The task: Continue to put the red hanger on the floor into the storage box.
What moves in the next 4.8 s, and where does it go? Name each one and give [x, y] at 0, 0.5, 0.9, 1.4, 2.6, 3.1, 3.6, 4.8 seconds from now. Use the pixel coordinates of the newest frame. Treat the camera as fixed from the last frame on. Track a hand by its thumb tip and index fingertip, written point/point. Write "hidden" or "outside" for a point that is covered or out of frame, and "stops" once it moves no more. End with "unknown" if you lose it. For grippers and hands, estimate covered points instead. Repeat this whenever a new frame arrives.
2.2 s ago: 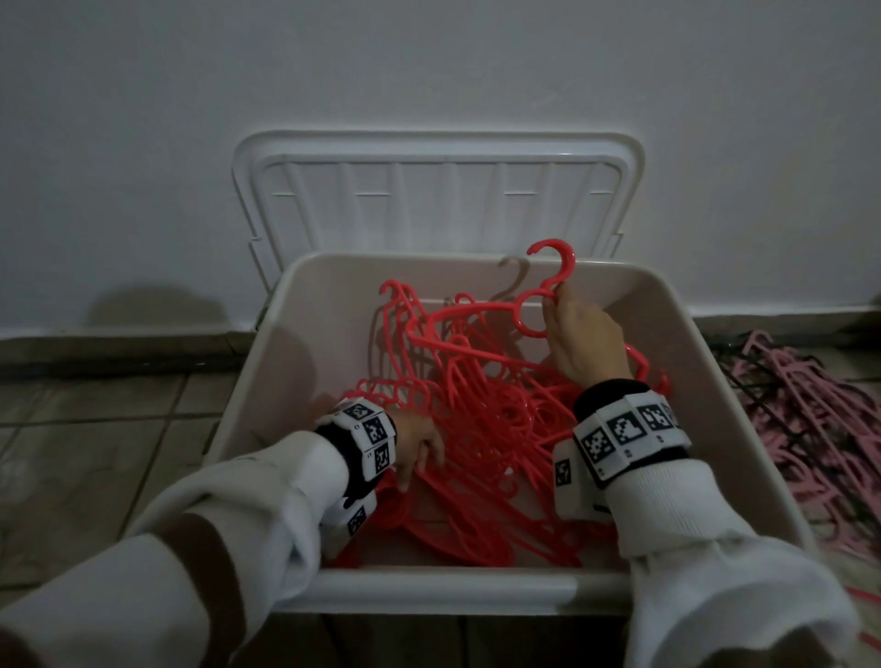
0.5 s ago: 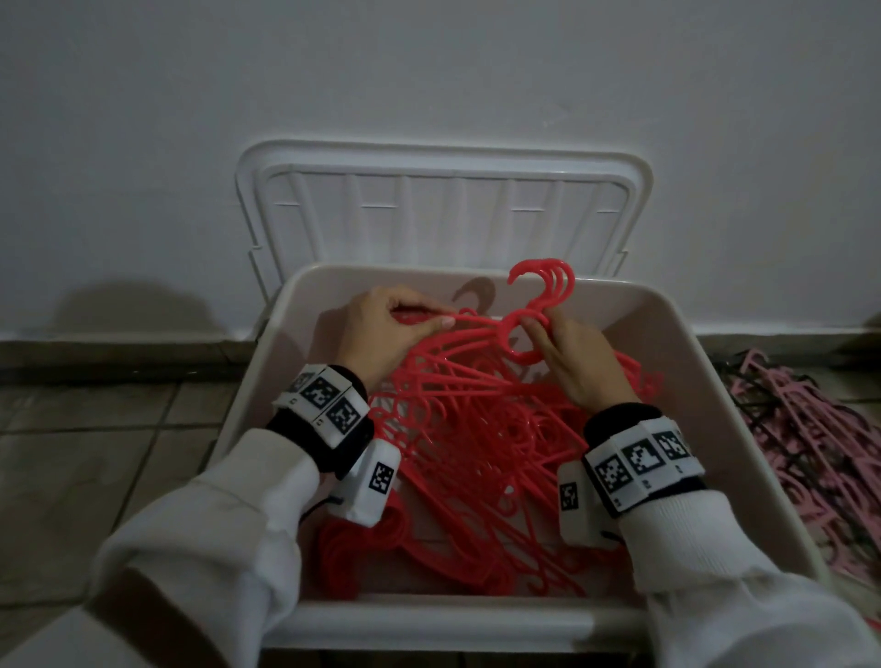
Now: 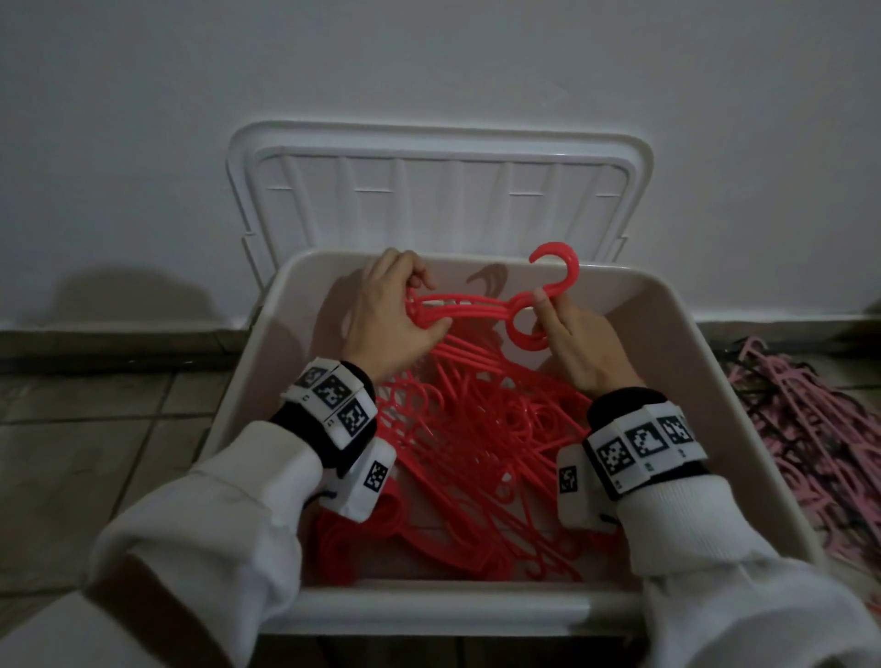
bunch of red hangers: [523, 331] [536, 330] [536, 332] [528, 334] [554, 306] [540, 308] [525, 316] [478, 361]
red plastic hanger: hidden [474, 512] [480, 474] [476, 388] [474, 392] [449, 367] [470, 371] [447, 362]
left hand: [449, 318]/[435, 293] [451, 536]/[471, 525] [501, 456]/[502, 457] [500, 366]/[500, 366] [472, 342]/[475, 339] [459, 284]/[478, 277] [493, 355]/[512, 355] [523, 428]/[535, 439]
right hand: [534, 294]/[532, 317] [554, 284]/[557, 306] [551, 281]/[553, 308] [517, 318]/[542, 321] [580, 281]/[586, 288] [558, 287]/[562, 296] [524, 301]/[525, 306] [464, 349]/[468, 373]

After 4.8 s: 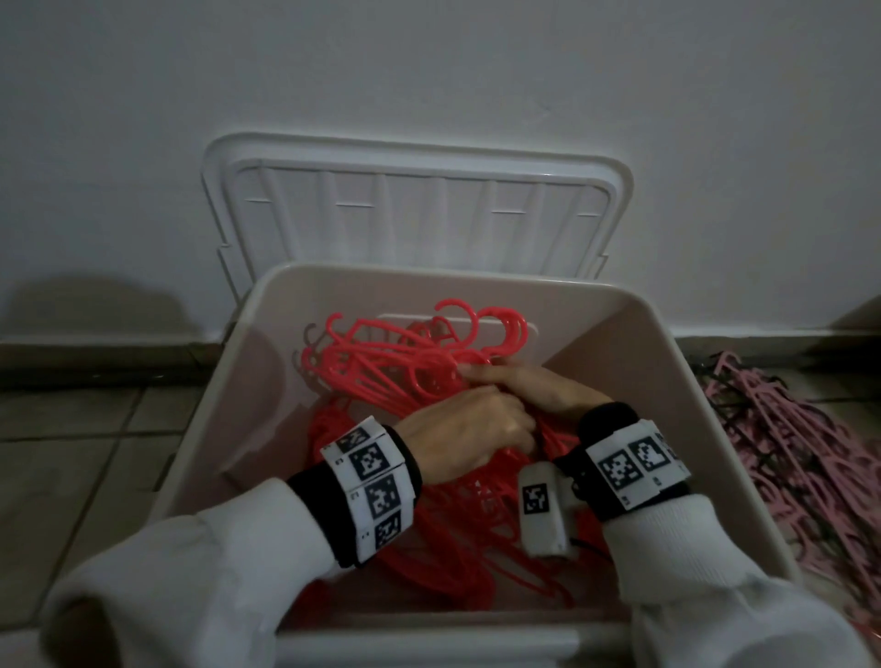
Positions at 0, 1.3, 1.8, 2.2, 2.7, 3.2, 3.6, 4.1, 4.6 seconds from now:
bunch of red hangers: [461, 379] [484, 366] [524, 343] [536, 335] [542, 331] [548, 328] [565, 321] stops
red plastic hanger: [429, 380] [480, 369] hidden hidden hidden hidden hidden hidden hidden
red plastic hanger: hidden hidden hidden [440, 410] [428, 408] [425, 415] [428, 385] [422, 385] [441, 392]
left hand: [506, 448]/[518, 458] [444, 349]/[465, 296] [431, 353]/[427, 345] [428, 410]/[413, 371] [413, 334]/[418, 331] [404, 398]/[422, 357] [404, 367]/[430, 344] [404, 370]/[418, 348] [430, 361]/[448, 350]
right hand: [447, 366]/[450, 391] [488, 338]/[484, 347] [544, 316]/[528, 330] [556, 307]/[543, 322] [566, 303]/[550, 313] [571, 302]/[560, 313] [590, 297]/[579, 310] stops

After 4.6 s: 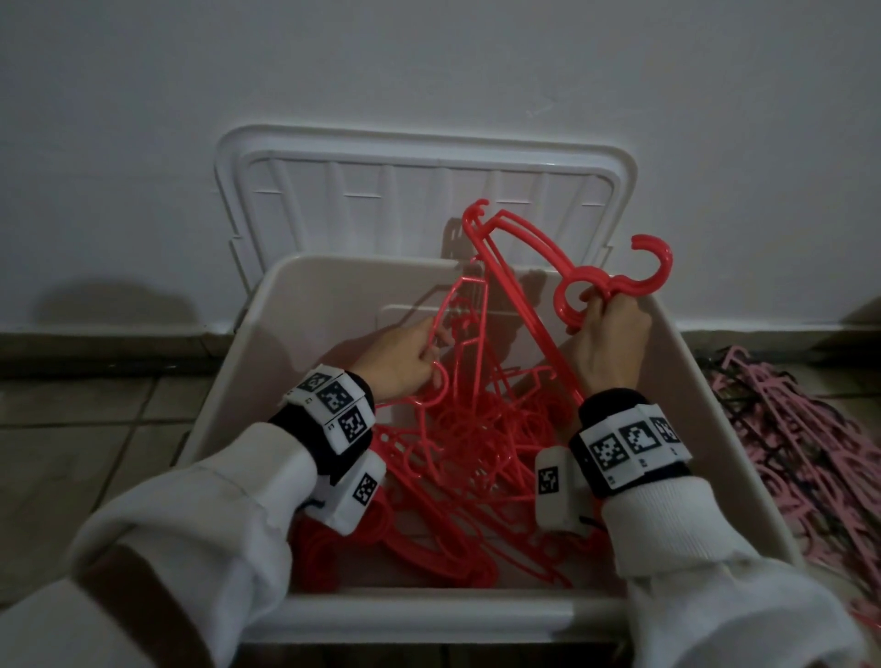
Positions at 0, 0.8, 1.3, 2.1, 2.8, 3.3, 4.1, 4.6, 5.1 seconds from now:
bunch of red hangers: [570, 311] [565, 308] [544, 324] [535, 330] [536, 334] [566, 315] [562, 318] [535, 314] [482, 344]
red plastic hanger: [446, 380] [492, 407] [508, 414] hidden hidden hidden hidden hidden hidden
red plastic hanger: hidden hidden hidden hidden [467, 427] [493, 400] [462, 345] [448, 373] [466, 363]
left hand: [436, 350]/[453, 339] [491, 423]/[505, 390] [499, 443]/[524, 398] [449, 470]/[462, 441] [427, 459]/[438, 442] [481, 422]/[495, 371] [426, 346]/[452, 350] [407, 359]/[411, 372] [431, 344]/[446, 349]
right hand: [590, 285]/[581, 299] [593, 286]/[582, 301] [554, 294]/[545, 312] [554, 314]/[537, 324] [556, 315]/[549, 326] [590, 309]/[573, 318] [578, 303]/[558, 322] [542, 298]/[538, 314] [486, 338]/[479, 331]

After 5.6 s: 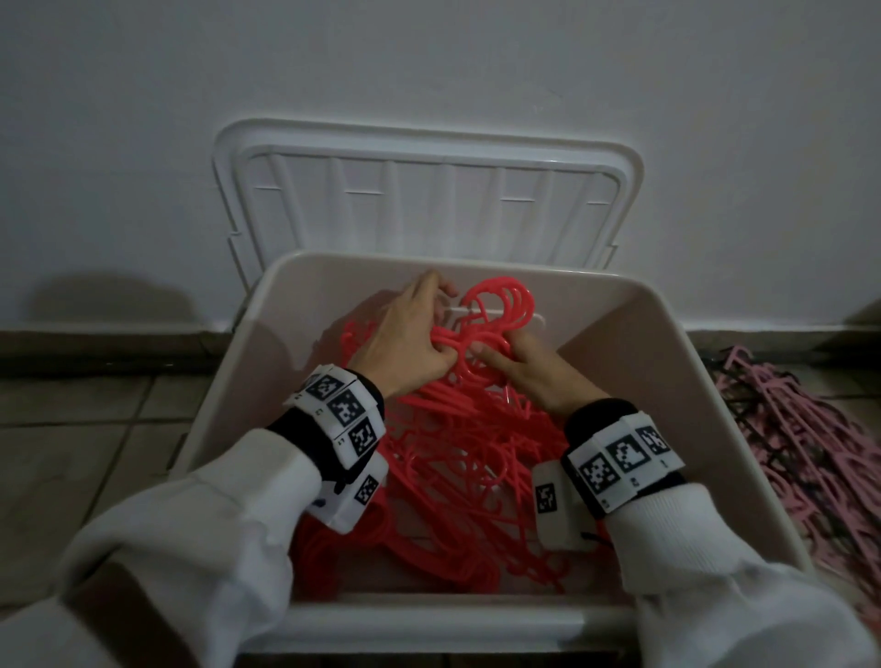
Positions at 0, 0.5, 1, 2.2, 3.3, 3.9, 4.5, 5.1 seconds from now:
bunch of red hangers: [482, 365] [530, 338] [535, 331] [536, 331] [559, 307] [568, 313] [543, 333] [544, 332]
red plastic hanger: hidden hidden [465, 437] [461, 414] [464, 423] [454, 431] [449, 446] [451, 420]
left hand: [445, 344]/[450, 299] [452, 335]/[421, 305] [415, 442]/[413, 450] [436, 429]/[430, 444] [430, 441]/[431, 447] [427, 446]/[442, 419] [466, 400]/[450, 438] [469, 365]/[467, 383]
right hand: [467, 340]/[458, 337] [548, 314]/[555, 323] [555, 299]/[551, 318] [556, 300]/[555, 319] [583, 281]/[578, 295] [592, 289]/[591, 302] [562, 313]/[545, 319] [571, 307]/[559, 315]

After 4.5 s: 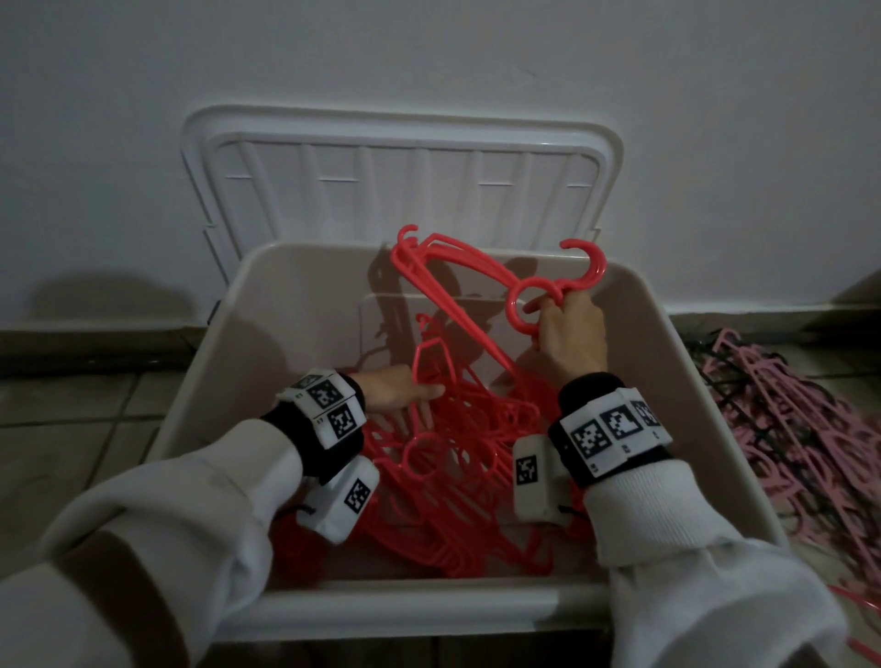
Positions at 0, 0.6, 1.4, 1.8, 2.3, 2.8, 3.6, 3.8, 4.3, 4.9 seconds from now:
bunch of red hangers: [524, 318] [525, 317] [526, 318] [525, 317] [524, 312] [522, 317] [529, 303] [520, 304] [462, 334] [467, 344]
red plastic hanger: [435, 434] [437, 409] [441, 409] [439, 410] [415, 419] [400, 400] [388, 373] [393, 347] [392, 358] [426, 325]
left hand: [449, 387]/[434, 426] [451, 352]/[451, 370] [446, 340]/[457, 407] [440, 372]/[448, 340] [433, 318]/[442, 333] [420, 289]/[426, 312] [441, 293]/[434, 289] [468, 347]/[469, 324] [476, 451]/[516, 428] [474, 430]/[526, 404]
right hand: [542, 297]/[526, 304] [551, 290]/[540, 299] [550, 291]/[539, 297] [548, 290]/[538, 298] [543, 284]/[534, 293] [544, 291]/[536, 298] [549, 276]/[539, 282] [531, 273]/[516, 284] [435, 345]/[442, 326] [467, 352]/[464, 339]

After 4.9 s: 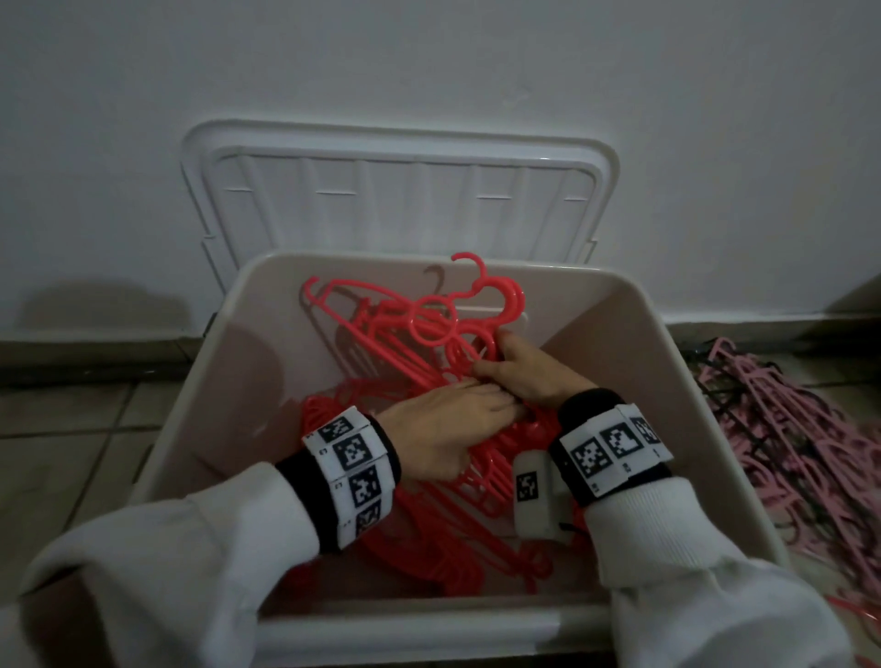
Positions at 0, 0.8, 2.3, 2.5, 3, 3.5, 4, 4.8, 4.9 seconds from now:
bunch of red hangers: [465, 355] [480, 369] [521, 320] [527, 312] [569, 301] [573, 300] [573, 300] [566, 302] [566, 302]
red plastic hanger: [424, 336] [451, 369] hidden hidden hidden hidden hidden hidden hidden
red plastic hanger: hidden hidden [450, 413] [459, 412] [452, 392] [430, 386] [448, 396] [444, 412] [443, 409]
left hand: [472, 442]/[524, 416] [438, 354]/[458, 330] [432, 412]/[427, 381] [457, 392]/[446, 380] [414, 362]/[430, 381] [403, 367]/[412, 362] [423, 375]/[424, 379] [409, 417]/[416, 416] [414, 412]/[420, 410]
right hand: [465, 364]/[462, 351] [471, 365]/[476, 362] [539, 297]/[548, 311] [548, 286]/[547, 297] [591, 273]/[573, 286] [594, 273]/[576, 282] [594, 275]/[576, 287] stops

